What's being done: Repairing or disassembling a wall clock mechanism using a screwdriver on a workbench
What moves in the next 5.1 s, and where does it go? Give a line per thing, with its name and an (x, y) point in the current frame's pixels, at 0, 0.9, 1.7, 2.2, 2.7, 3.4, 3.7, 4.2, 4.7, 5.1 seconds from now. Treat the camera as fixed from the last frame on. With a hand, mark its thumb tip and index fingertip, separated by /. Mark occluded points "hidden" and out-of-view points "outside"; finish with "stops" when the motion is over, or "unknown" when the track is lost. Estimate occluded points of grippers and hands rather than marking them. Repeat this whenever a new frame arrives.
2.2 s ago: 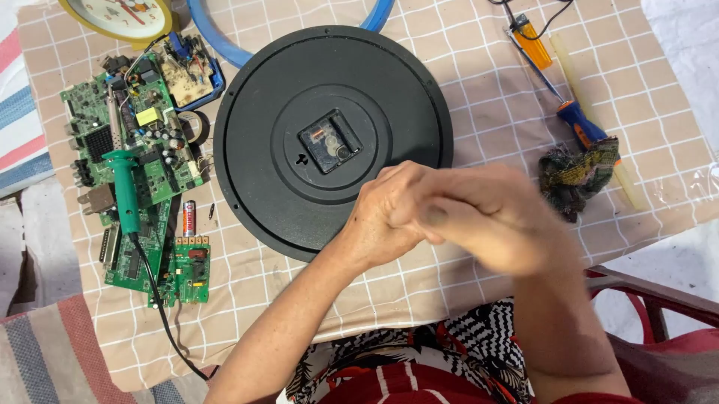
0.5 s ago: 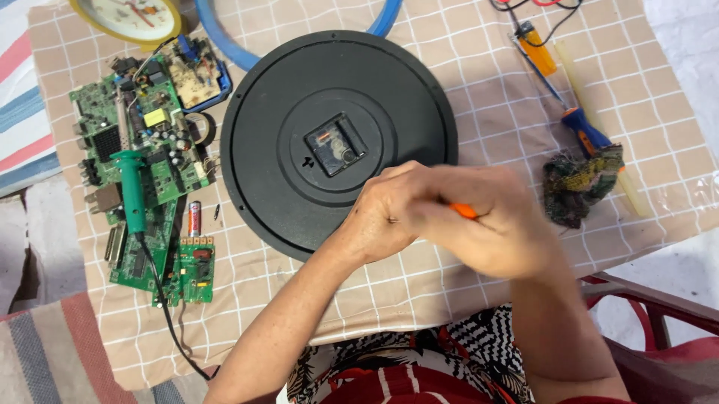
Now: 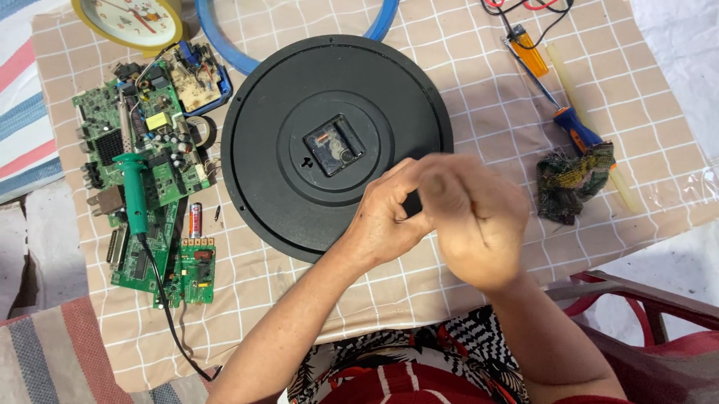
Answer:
black and orange screwdriver: hidden hidden (467, 218) (477, 206) (485, 195) hidden hidden hidden hidden (489, 195)
left hand: (444, 207)/(452, 170) (460, 205)/(461, 186) (436, 212)/(444, 206) (434, 207)/(409, 214) (439, 207)/(417, 205) (457, 217)/(446, 210) (467, 207)/(454, 187) (475, 214)/(454, 179) (462, 203)/(459, 167) (458, 204)/(458, 196)
right hand: (431, 170)/(410, 176) (456, 155)/(423, 170) (409, 213)/(425, 240) (420, 204)/(429, 229) (426, 188)/(417, 201) (441, 220)/(420, 225) (465, 153)/(444, 151) (454, 138)/(438, 133) (455, 134)/(448, 182) (487, 170)/(447, 204)

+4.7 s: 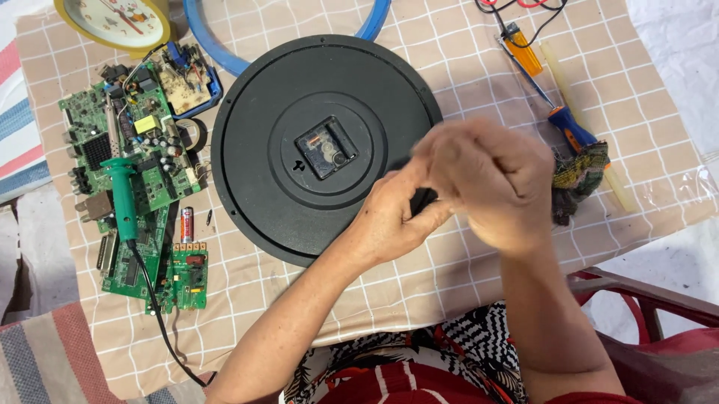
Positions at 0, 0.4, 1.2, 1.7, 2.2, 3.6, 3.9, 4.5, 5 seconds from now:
black and orange screwdriver: hidden (482, 201) hidden hidden hidden hidden hidden (499, 204) (487, 196)
left hand: (456, 205)/(453, 168) (452, 207)/(452, 198) (457, 200)/(431, 188) (455, 208)/(459, 213) (438, 195)/(451, 160) (444, 204)/(439, 203) (446, 234)/(440, 224) (466, 224)/(425, 227) (444, 221)/(428, 219)
right hand: (447, 137)/(441, 187) (479, 176)/(439, 209) (449, 139)/(419, 148) (443, 182)/(427, 197) (424, 171)/(402, 168) (434, 176)/(422, 189) (424, 230)/(408, 227) (445, 231)/(429, 235) (427, 211)/(411, 228)

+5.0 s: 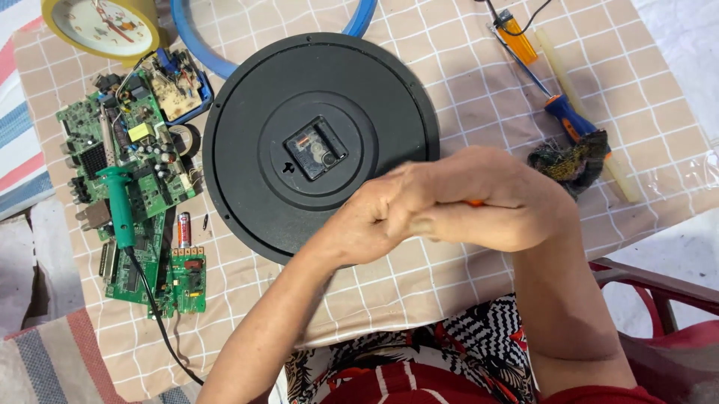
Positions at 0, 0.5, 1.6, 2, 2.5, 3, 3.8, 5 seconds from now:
black and orange screwdriver: (473, 203) (469, 191) (468, 208) (469, 189) (458, 197) (460, 190) (469, 197) (520, 186)
left hand: (435, 226)/(420, 224) (430, 205)/(432, 176) (435, 201)/(456, 181) (440, 213)/(450, 180) (434, 195)/(441, 168) (434, 203)/(429, 180) (429, 202)/(437, 175) (408, 197)/(403, 196)
right hand: (413, 219)/(396, 237) (409, 199)/(389, 208) (405, 223)/(391, 232) (410, 203)/(390, 213) (395, 212)/(380, 214) (402, 192)/(387, 200) (405, 229)/(396, 220) (594, 205)/(585, 250)

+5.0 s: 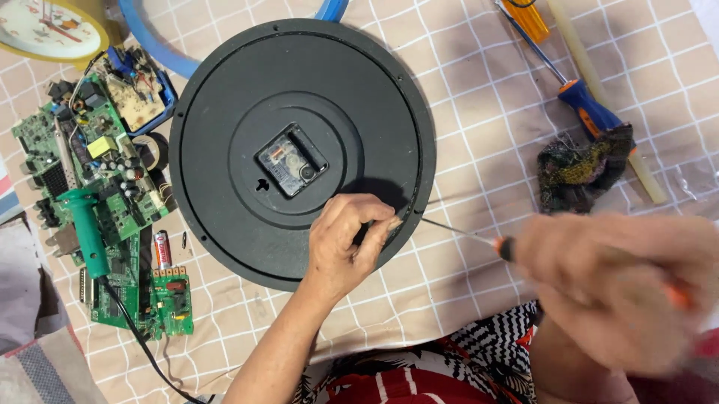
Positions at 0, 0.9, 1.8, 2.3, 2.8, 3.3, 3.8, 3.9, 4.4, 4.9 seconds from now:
black and orange screwdriver: (522, 252) (522, 227) (428, 258) hidden (539, 157) (486, 179) stops
blue and orange screwdriver: (577, 95) (577, 95) (577, 95) (577, 95) (577, 95) (582, 102) (608, 95) (635, 89) (676, 320) (555, 274)
right hand: (620, 270)/(603, 303) (637, 256)/(614, 272) (378, 360)/(429, 342) outside/(705, 86) (535, 101)/(532, 97) (576, 137)/(593, 108) (623, 119)/(643, 72) (649, 94)/(711, 53) outside (703, 256)/(599, 266)

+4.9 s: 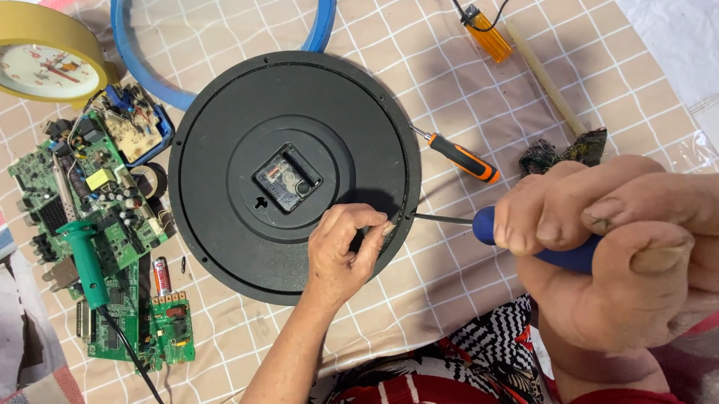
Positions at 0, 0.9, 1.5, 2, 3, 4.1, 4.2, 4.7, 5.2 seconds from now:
blue and orange screwdriver: (517, 231) (505, 250) (472, 288) hidden hidden (476, 403) outside outside (494, 357)
left hand: (386, 224)/(381, 221) (386, 228)/(381, 226) (403, 256)/(376, 279) (409, 244)/(415, 223) (424, 234)/(414, 258) (429, 282)/(415, 269) (442, 290)/(421, 291) (442, 269)/(421, 252) (428, 264)/(433, 238)
right hand: (631, 209)/(563, 238) (485, 259)/(474, 272) (415, 303)/(411, 310) (395, 253)/(371, 248) (451, 316)/(442, 309) (372, 370)/(397, 357) outside outside/(421, 382) (394, 283)/(397, 296)

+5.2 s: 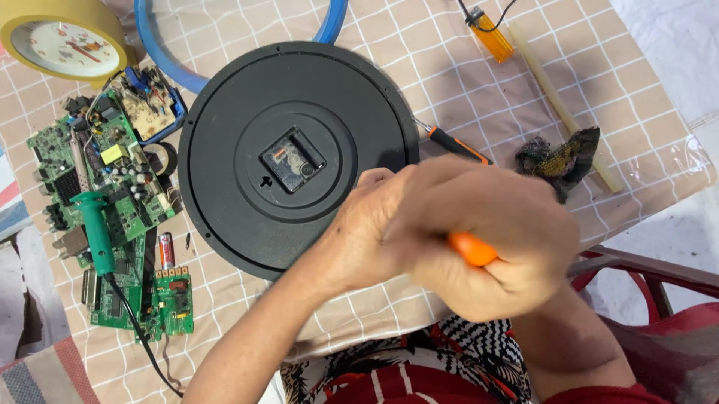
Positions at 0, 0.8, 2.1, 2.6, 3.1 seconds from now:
blue and orange screwdriver: (470, 247) (441, 255) (446, 233) (450, 222) (443, 270)
left hand: (425, 239)/(431, 214) (393, 241)/(366, 250) (422, 232)/(397, 236) (406, 224)/(394, 231) (398, 242)/(391, 251)
right hand: (392, 238)/(394, 250) (382, 327)/(399, 290) (376, 253)/(399, 232) (390, 274)/(418, 236) (391, 333)/(404, 284)

